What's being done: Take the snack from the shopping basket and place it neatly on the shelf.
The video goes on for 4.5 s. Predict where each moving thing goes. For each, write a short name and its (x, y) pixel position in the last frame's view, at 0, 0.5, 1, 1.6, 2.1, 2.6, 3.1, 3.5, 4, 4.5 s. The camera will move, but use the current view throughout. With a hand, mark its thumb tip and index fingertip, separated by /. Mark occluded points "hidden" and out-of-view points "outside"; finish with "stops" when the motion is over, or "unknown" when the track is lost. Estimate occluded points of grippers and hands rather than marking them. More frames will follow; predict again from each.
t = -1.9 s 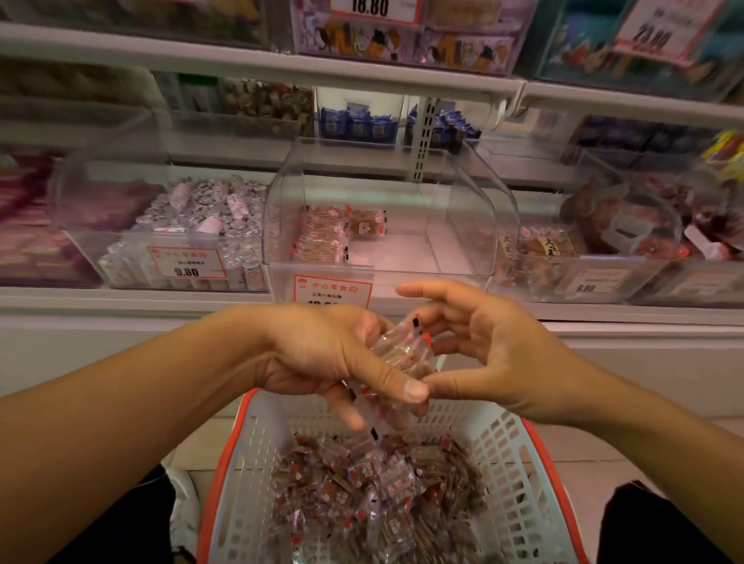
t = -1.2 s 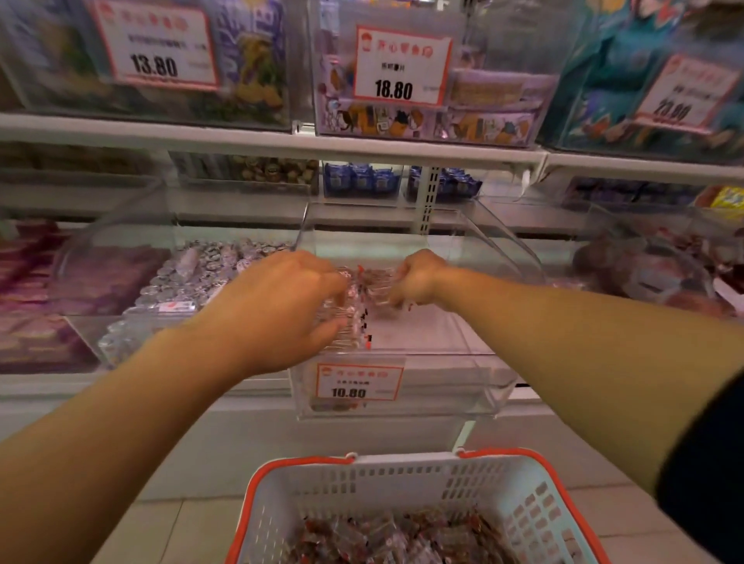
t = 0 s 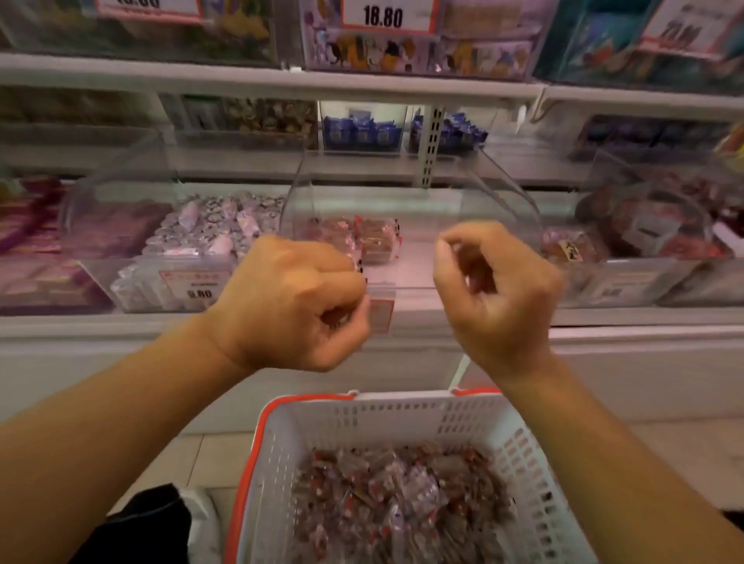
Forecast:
bunch of clear-wrapped brown snacks: hidden hidden hidden hidden hidden (399, 515) (372, 441) (399, 405) (411, 304) (394, 244)
left hand: (361, 293)/(326, 318) outside outside outside outside (384, 467)/(415, 504) (378, 422)/(395, 433) (381, 328)/(418, 378) (377, 258)/(405, 279) (345, 236)/(348, 214)
right hand: (453, 234)/(443, 248) outside outside outside outside/(444, 560) (421, 527)/(402, 498) (395, 452)/(370, 389) (412, 428)/(396, 367) (397, 340)/(391, 263) (402, 261)/(405, 245)

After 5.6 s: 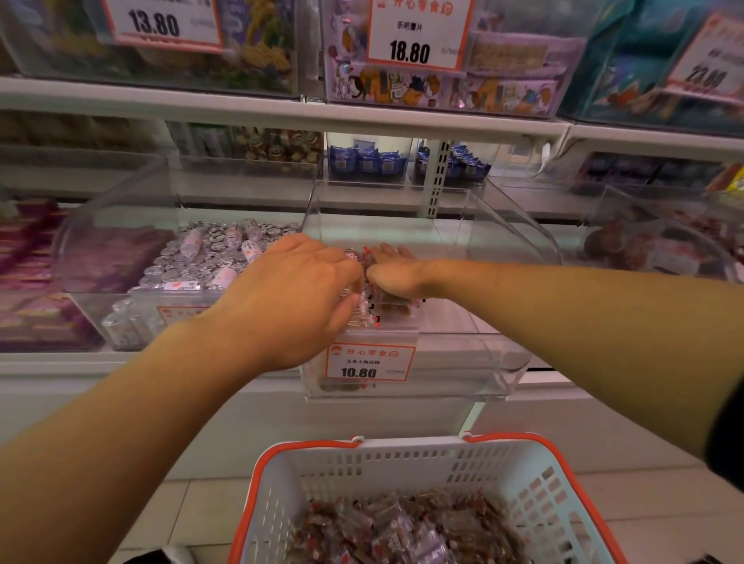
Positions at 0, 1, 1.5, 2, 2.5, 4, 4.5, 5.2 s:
bunch of clear-wrapped brown snacks: hidden hidden hidden hidden outside outside outside (413, 554)
left hand: (363, 292)/(360, 285) (382, 299)/(362, 306) unknown
right hand: (366, 273)/(369, 246) (403, 247)/(388, 218) outside outside outside (417, 534)/(408, 536) outside/(434, 558) outside/(397, 519)

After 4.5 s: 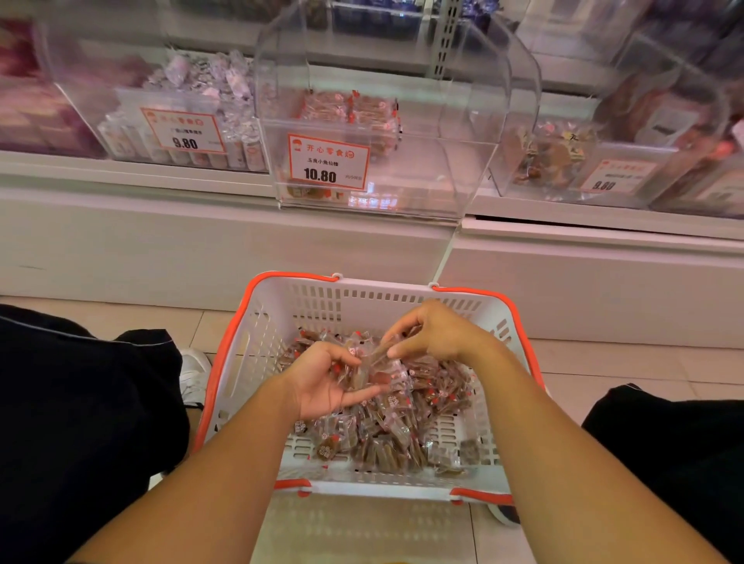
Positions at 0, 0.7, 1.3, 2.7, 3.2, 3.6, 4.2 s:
bunch of clear-wrapped brown snacks: (363, 366) (368, 345) (398, 230) (371, 141) (370, 117) hidden hidden
left hand: (362, 373)/(381, 361) (391, 375)/(385, 362) (407, 97)/(417, 241) (309, 92)/(316, 95) (365, 213)/(345, 219) (329, 424)/(308, 410) (360, 424)/(335, 421)
right hand: (390, 356)/(382, 345) (380, 358)/(356, 318) (401, 254)/(388, 217) (371, 157)/(386, 149) (417, 195)/(415, 223) (383, 443)/(428, 408) (397, 415)/(410, 397)

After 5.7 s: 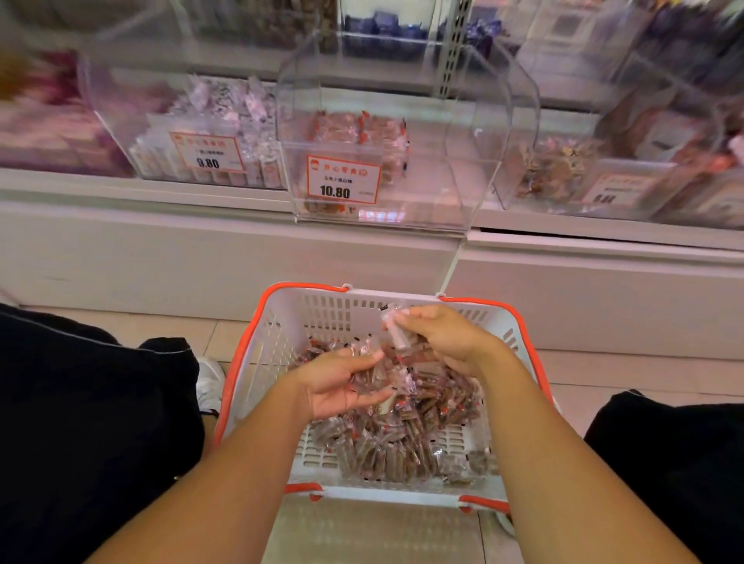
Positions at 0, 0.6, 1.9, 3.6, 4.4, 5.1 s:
bunch of clear-wrapped brown snacks: (378, 355) (379, 337) (377, 157) hidden hidden hidden
left hand: (386, 361)/(396, 359) (406, 377)/(404, 356) (354, 114)/(350, 121) (358, 422)/(319, 418) (358, 439)/(336, 433) (368, 376)/(370, 373)
right hand: (392, 318)/(382, 327) (392, 358)/(367, 311) (386, 179)/(393, 161) (389, 464)/(434, 418) (414, 444)/(421, 449) (393, 366)/(385, 349)

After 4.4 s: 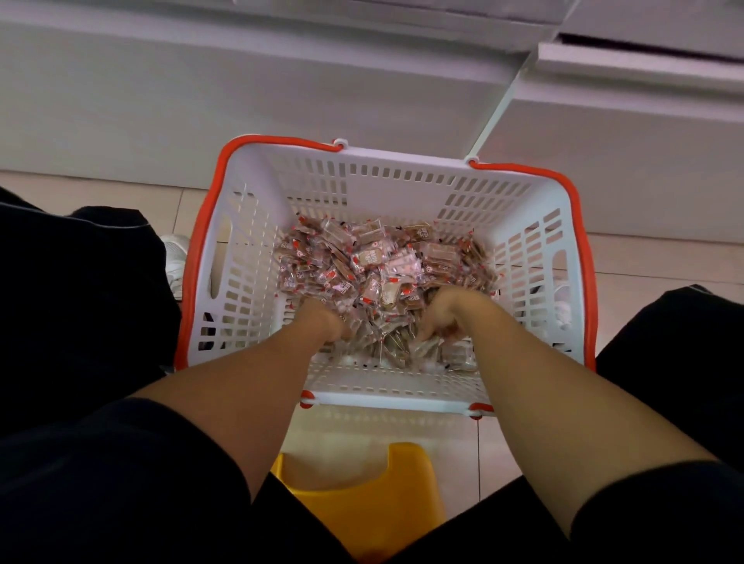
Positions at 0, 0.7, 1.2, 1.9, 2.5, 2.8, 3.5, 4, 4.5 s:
bunch of clear-wrapped brown snacks: hidden (379, 256) (368, 245) (355, 246) (368, 238) (365, 228) (450, 12) (444, 7) (397, 70)
left hand: (357, 330)/(333, 321) (370, 268)/(372, 263) (364, 228)/(377, 254) (347, 219)/(361, 235) (363, 217)/(361, 234) (333, 192)/(369, 224) outside outside outside
right hand: (418, 337)/(426, 341) (401, 257)/(392, 234) (382, 254)/(382, 226) (344, 250)/(358, 201) (343, 246)/(367, 206) (359, 239)/(364, 214) outside outside outside

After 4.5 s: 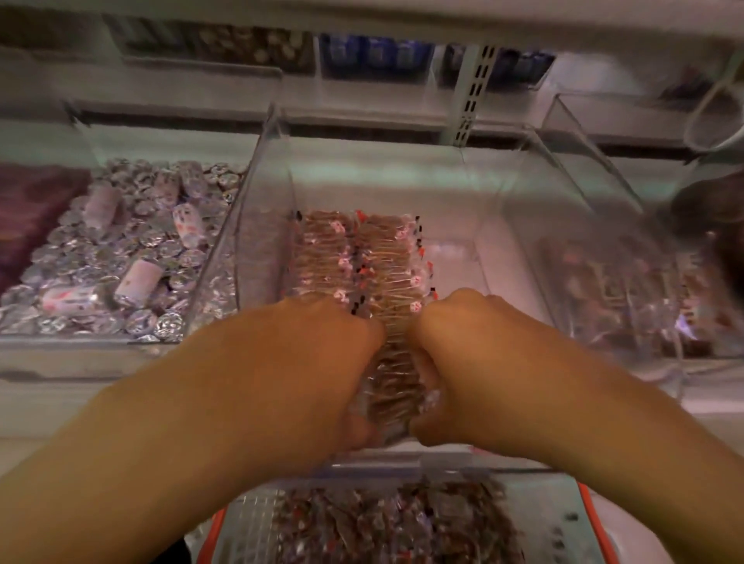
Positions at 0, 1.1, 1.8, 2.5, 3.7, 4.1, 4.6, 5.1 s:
bunch of clear-wrapped brown snacks: (395, 390) (396, 391) (414, 408) stops
left hand: (404, 404)/(382, 350) (387, 405)/(366, 367) outside outside outside outside outside outside
right hand: (403, 416)/(425, 387) (393, 447)/(444, 389) outside outside outside outside/(415, 558) outside outside/(406, 562)

